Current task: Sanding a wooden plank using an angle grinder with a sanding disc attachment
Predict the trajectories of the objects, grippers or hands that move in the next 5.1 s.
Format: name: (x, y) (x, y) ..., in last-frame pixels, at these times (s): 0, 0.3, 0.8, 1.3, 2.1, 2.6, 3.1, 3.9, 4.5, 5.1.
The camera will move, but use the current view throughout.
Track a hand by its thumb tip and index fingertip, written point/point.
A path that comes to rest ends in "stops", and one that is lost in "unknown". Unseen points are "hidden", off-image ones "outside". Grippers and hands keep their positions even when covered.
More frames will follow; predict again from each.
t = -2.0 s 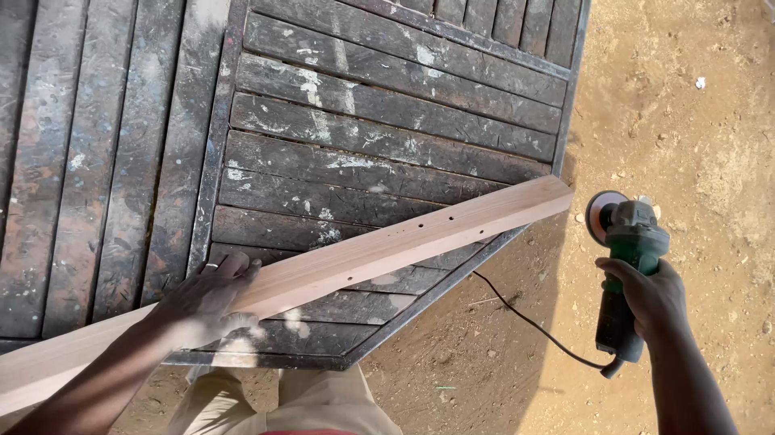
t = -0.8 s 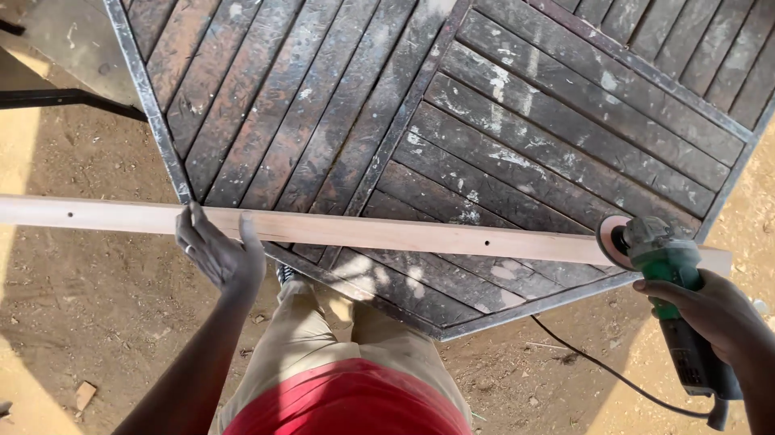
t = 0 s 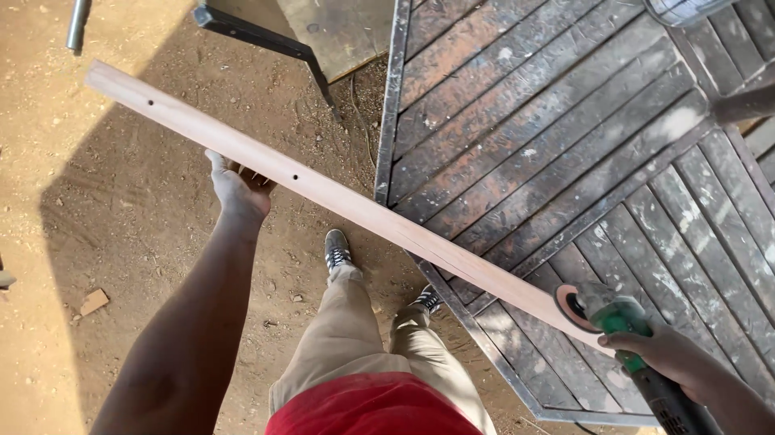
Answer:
long pale wooden plank: (387, 225) (329, 192) (376, 217) (321, 186) (505, 271) (559, 307) (579, 321) (562, 283) (510, 275) (450, 272)
green and black angle grinder: (630, 344) (503, 274) (264, 133) (298, 164) (629, 326) (734, 401) outside outside outside (666, 377)
left hand: (206, 149)/(246, 142) (200, 145)/(245, 143) (228, 149)/(262, 150) (231, 164)/(272, 158) (500, 286)/(487, 248) (545, 328)/(550, 287) (542, 318)/(543, 291) (550, 281)/(555, 253) (477, 278)/(512, 258) (418, 257)/(380, 232)
right hand: (600, 344)/(609, 339) (474, 271)/(483, 266) (231, 136)/(255, 129) (264, 171)/(296, 159) (594, 322)/(587, 298) (704, 395)/(715, 380) outside outside outside (634, 370)/(644, 359)

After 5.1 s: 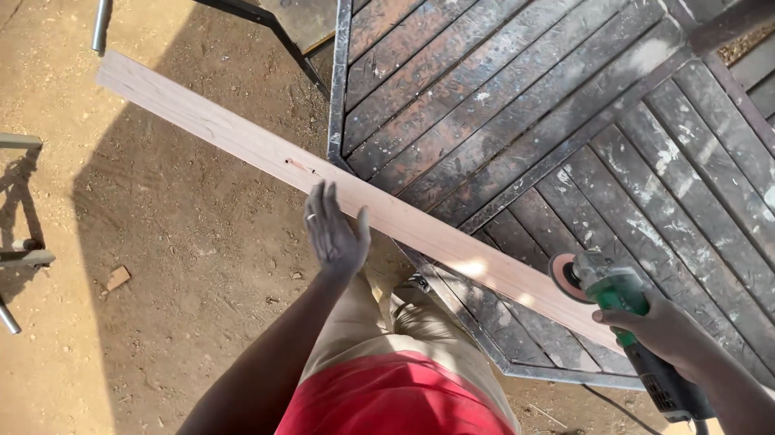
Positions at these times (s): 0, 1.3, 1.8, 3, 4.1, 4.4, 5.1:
long pale wooden plank: (400, 220) (319, 178) (304, 169) (360, 200) (505, 279) (488, 268) (472, 256)
green and black angle grinder: (630, 326) (248, 99) (133, 44) (492, 239) outside outside outside
left hand: (364, 203)/(331, 182) (221, 144)/(238, 144) (224, 143)/(237, 144) (273, 152)/(227, 149) (468, 288)/(470, 231) (463, 282)/(464, 227) (479, 279)/(474, 226)
right hand: (595, 319)/(610, 311) (216, 106)/(246, 106) (104, 53)/(127, 51) (460, 245)/(490, 236) outside outside (595, 434)/outside

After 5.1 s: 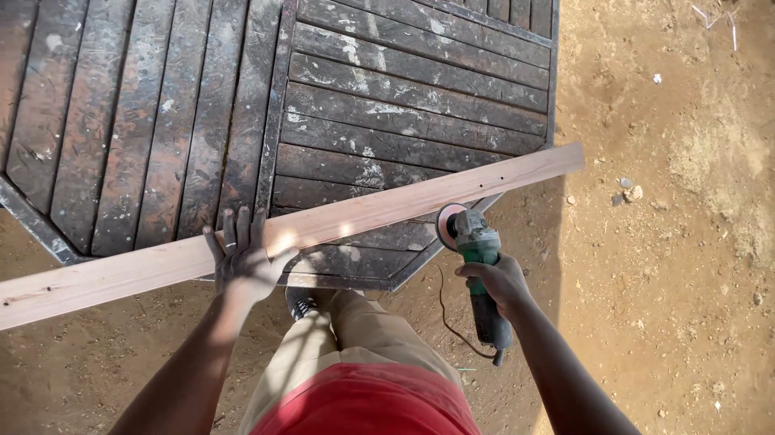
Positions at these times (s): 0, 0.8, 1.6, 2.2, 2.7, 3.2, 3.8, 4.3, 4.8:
long pale wooden plank: (279, 233) (316, 227) (354, 212) (353, 212) (355, 210) (351, 212) stops
green and black angle grinder: (481, 268) (488, 253) (498, 233) (499, 234) (502, 235) (546, 217) (549, 216) (577, 188) (579, 186)
left hand: (299, 246)/(261, 210) (384, 241)/(380, 184) (412, 223)/(408, 173) stops
right hand: (458, 274)/(470, 269) (471, 231)/(477, 244) (485, 215)/(485, 225) (481, 212)/(485, 227) (484, 221)/(489, 231) (534, 195)/(531, 212) (534, 199)/(534, 212) (568, 169)/(566, 181) (572, 163)/(569, 175)

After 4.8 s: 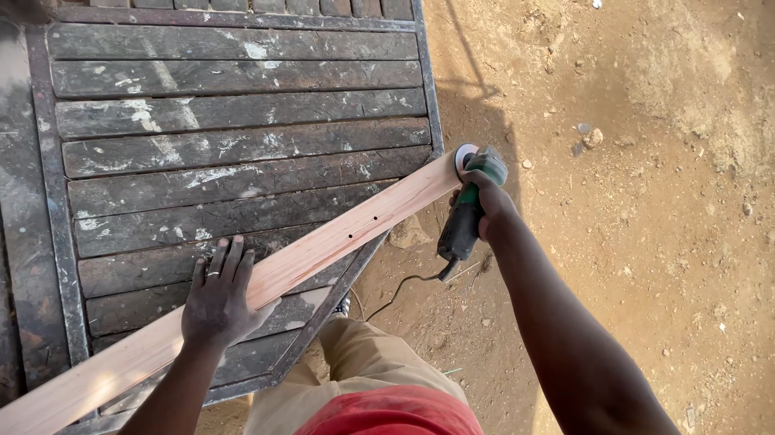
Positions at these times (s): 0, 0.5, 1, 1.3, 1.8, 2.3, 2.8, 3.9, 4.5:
long pale wooden plank: (173, 335) (172, 332) (172, 332) (173, 333) (149, 345) (139, 352) (152, 343) (172, 330) (152, 346)
green and black angle grinder: (472, 201) (458, 207) (407, 245) (393, 249) (412, 274) (266, 393) (283, 363) (339, 322) (257, 384)
left hand: (273, 302)/(250, 254) (275, 301)/(249, 252) (276, 302)/(247, 249) (289, 305)/(245, 243) (137, 398)/(64, 352) (84, 417)/(30, 361) (84, 414)/(31, 362) (82, 407)/(36, 366) (102, 404)/(37, 364)
right hand: (456, 177)/(461, 187) (438, 188)/(448, 199) (379, 234)/(390, 242) (366, 242)/(376, 248) (389, 261)/(395, 262) (227, 402)/(244, 390) (256, 356)/(266, 359) (315, 318)/(324, 318) (225, 407)/(245, 386)

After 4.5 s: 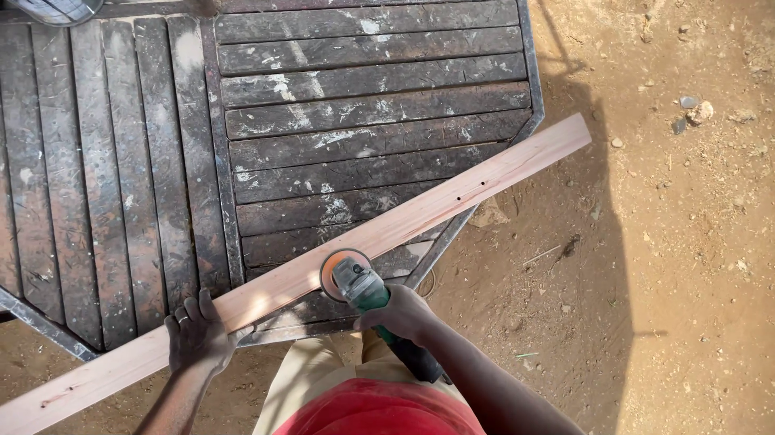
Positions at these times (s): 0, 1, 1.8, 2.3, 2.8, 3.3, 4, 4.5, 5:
long pale wooden plank: (279, 288) (231, 311) (245, 302) (217, 321) (220, 316) (212, 320) (230, 309) (189, 341) (149, 365)
green and black angle grinder: (381, 312) (334, 313) (349, 334) (242, 393) (230, 372) (176, 411) outside outside outside
left hand: (245, 329)/(202, 291) (165, 375)/(130, 334) (166, 373)/(140, 322) (157, 375)/(131, 330) outside outside outside outside outside
right hand: (359, 326)/(370, 314) (310, 311)/(323, 310) (324, 334)/(335, 327) (212, 391)/(218, 389) (205, 353)/(219, 349) (149, 399)/(166, 396) outside/(147, 430) outside outside

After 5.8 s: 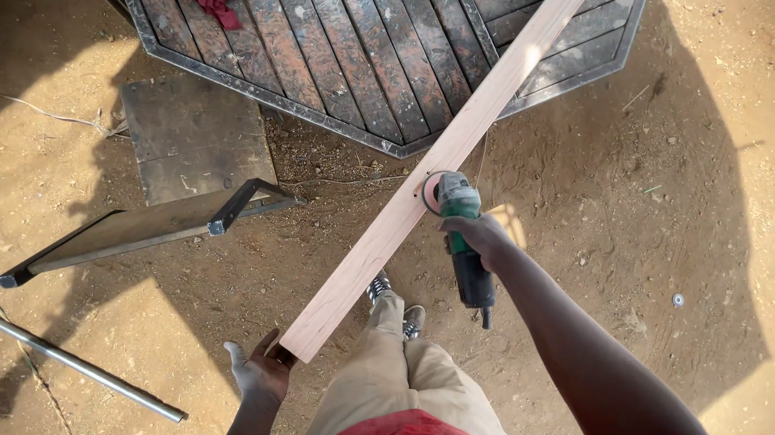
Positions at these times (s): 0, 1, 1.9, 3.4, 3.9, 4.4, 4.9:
long pale wooden plank: (458, 143) (426, 190) (416, 204) (412, 180) (406, 189) (410, 177) (418, 172)
green and black angle grinder: (463, 234) (362, 379) (350, 425) (420, 363) (361, 372) (382, 324) (365, 353)
left hand: (223, 344)/(277, 330) (230, 325)/(284, 320) (236, 311)/(292, 315) (301, 316)/(315, 330) (250, 316)/(304, 323) (242, 321)/(300, 327) (250, 323)/(305, 327)
right hand: (438, 231)/(449, 229) (327, 393)/(349, 374) outside/(345, 426) (391, 370)/(403, 361) (341, 385)/(356, 373) (352, 326)/(366, 321) (332, 366)/(350, 354)

